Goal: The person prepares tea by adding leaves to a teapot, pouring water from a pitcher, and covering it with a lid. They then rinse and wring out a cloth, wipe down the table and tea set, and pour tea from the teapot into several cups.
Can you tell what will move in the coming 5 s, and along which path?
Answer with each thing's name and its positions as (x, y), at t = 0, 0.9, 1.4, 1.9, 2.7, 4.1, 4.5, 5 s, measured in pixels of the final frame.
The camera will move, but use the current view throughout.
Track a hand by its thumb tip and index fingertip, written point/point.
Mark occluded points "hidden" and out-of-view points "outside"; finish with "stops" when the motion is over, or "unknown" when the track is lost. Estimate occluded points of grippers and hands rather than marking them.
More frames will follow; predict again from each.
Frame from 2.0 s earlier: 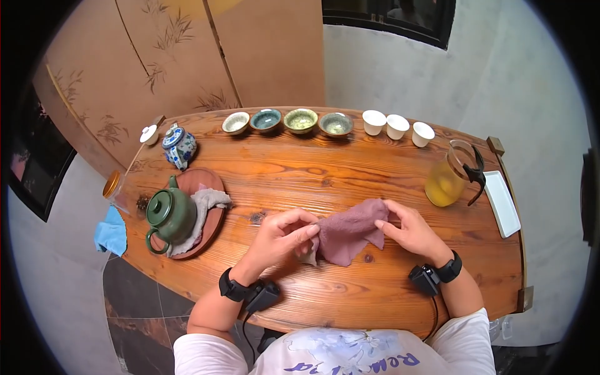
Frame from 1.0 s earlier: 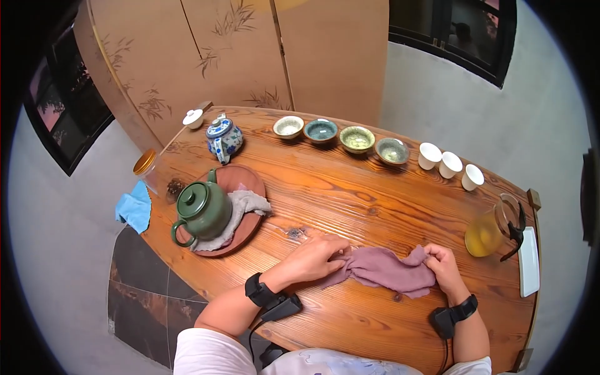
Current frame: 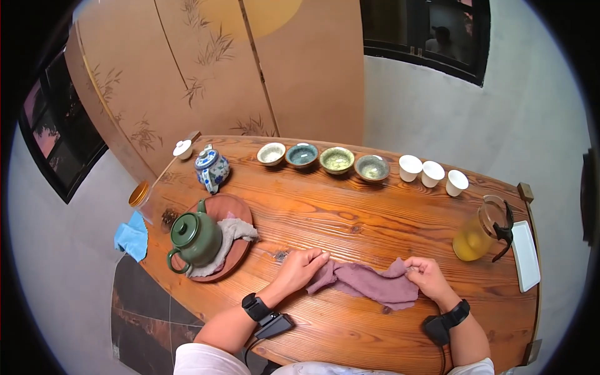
purple and grey cloth: (367, 281) (377, 274) stops
left hand: (328, 255)/(316, 265) (326, 176)/(334, 184) (352, 187)/(348, 197) (354, 196)/(353, 195) (362, 201)/(359, 202) (382, 182)/(383, 174) (410, 179)/(416, 168) (421, 176)/(424, 171)
right hand: (405, 272)/(399, 271) (404, 211)/(398, 220) (404, 211)/(403, 226) (404, 213)/(401, 213) stops

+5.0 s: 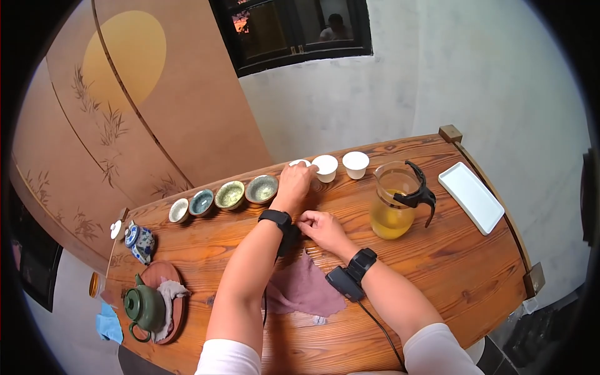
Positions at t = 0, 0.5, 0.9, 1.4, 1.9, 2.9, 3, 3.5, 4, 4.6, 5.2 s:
small white cup: (299, 166) (299, 166) (292, 171) (293, 171) (300, 175) (292, 182) stops
small white cup: (325, 168) (323, 170) (319, 174) (319, 173) (315, 178) stops
left hand: (312, 176)/(315, 169) (309, 176)/(313, 173) (303, 181)/(308, 178) (304, 182)/(310, 176) (306, 185)/(312, 171) (348, 172)/(348, 165) (348, 171)/(349, 166) (342, 184)/(342, 182) (255, 271)/(251, 264) (121, 325)/(116, 331) (128, 323)/(137, 332)

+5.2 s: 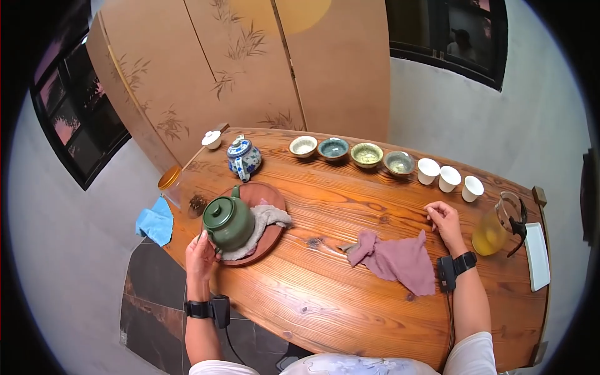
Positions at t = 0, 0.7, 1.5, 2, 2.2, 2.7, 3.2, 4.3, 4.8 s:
green teapot: (229, 222) (229, 221) (273, 162) (273, 161) (275, 159) (283, 155) (303, 155) (341, 152) (366, 156)
left hand: (203, 230)/(207, 243) (202, 231)/(205, 243) (248, 161)/(247, 174) (251, 154)/(247, 166) (252, 148)/(250, 158) (260, 148)/(256, 161) (283, 143)/(275, 155) (325, 137)/(317, 149) (353, 138)/(342, 150)
right hand: (429, 208)/(426, 210) (429, 208)/(426, 210) (327, 181)/(330, 174) (291, 157)/(280, 157) (292, 154)/(279, 155) (301, 152)/(291, 152) (323, 153)/(311, 153) (365, 153)/(351, 152) (392, 160)/(377, 156)

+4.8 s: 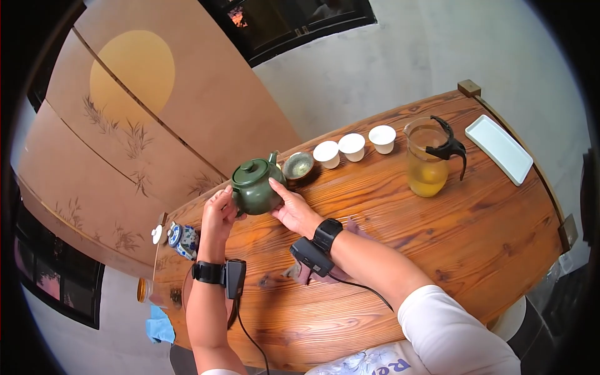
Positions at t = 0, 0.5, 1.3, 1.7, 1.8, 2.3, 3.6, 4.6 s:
purple and grey cloth: (307, 272) (307, 272) (307, 272) (307, 272) (307, 272) (307, 272) (339, 252) (362, 196)
green teapot: (258, 186) (277, 171) (295, 163) (310, 162) (311, 160) (335, 153) (205, 281) (197, 300)
left hand: (226, 186)/(223, 202) (244, 171)/(241, 188) (257, 164)/(254, 185) (275, 158)/(270, 178) (276, 158)/(271, 178) (305, 145)/(296, 163) (185, 303)/(194, 313) (195, 340)/(192, 339)
right hand: (272, 179)/(264, 181) (295, 167)/(286, 166) (315, 158)/(305, 157) (331, 158)/(320, 156) (333, 157)/(321, 155) (359, 151)/(346, 148) (352, 271)/(342, 250) (367, 196)/(377, 168)

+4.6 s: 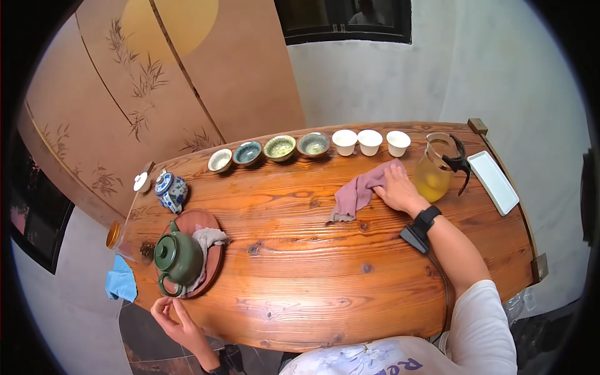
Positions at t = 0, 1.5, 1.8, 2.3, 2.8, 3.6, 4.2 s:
purple and grey cloth: (362, 190) (349, 217) (352, 222) (355, 228) (356, 242) (405, 216) (524, 327)
left hand: (173, 300)/(169, 299) (344, 250)/(336, 223) (345, 255)/(345, 249) (347, 258)/(350, 251) (347, 259)/(350, 255) (327, 235)/(328, 233) (525, 308)/(517, 308)
right hand: (375, 188)/(387, 167) (339, 206)/(331, 208) (343, 204)/(341, 213) (355, 196)/(345, 207) (359, 188)/(361, 221) (375, 185)/(359, 190) (490, 330)/(508, 299)

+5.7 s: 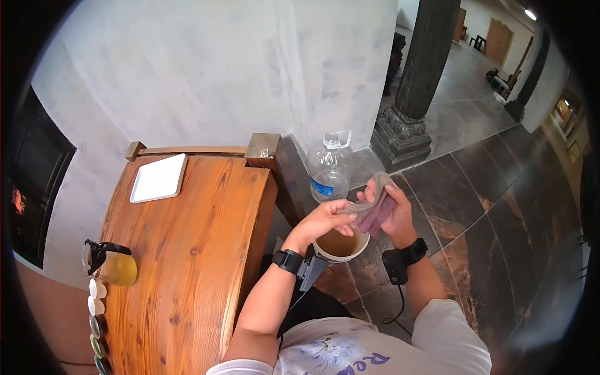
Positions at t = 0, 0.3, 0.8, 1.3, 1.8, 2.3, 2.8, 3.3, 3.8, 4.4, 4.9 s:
purple and grey cloth: (373, 208) (370, 207) (369, 190) (368, 223) (366, 203) (358, 203) (352, 217) (353, 208) (352, 201) (349, 237) (359, 225)
left hand: (355, 217)/(355, 217) (342, 201)/(360, 194) (361, 208)/(358, 193) (341, 216)/(374, 219) (380, 223)/(365, 239) (362, 215)/(355, 203) (353, 222)/(362, 227) (352, 217)/(345, 205) (337, 202)/(338, 192) (351, 211)/(388, 241) (372, 235)/(354, 247)
right hand: (389, 188)/(378, 177) (391, 184)/(367, 174) (374, 166)/(374, 173) (385, 166)/(381, 175) (363, 173)/(365, 173) (360, 186)/(359, 173) (355, 222)/(339, 190) (365, 205)/(367, 204) (346, 211)/(359, 209) (371, 224)/(372, 213) (361, 214)/(368, 212)

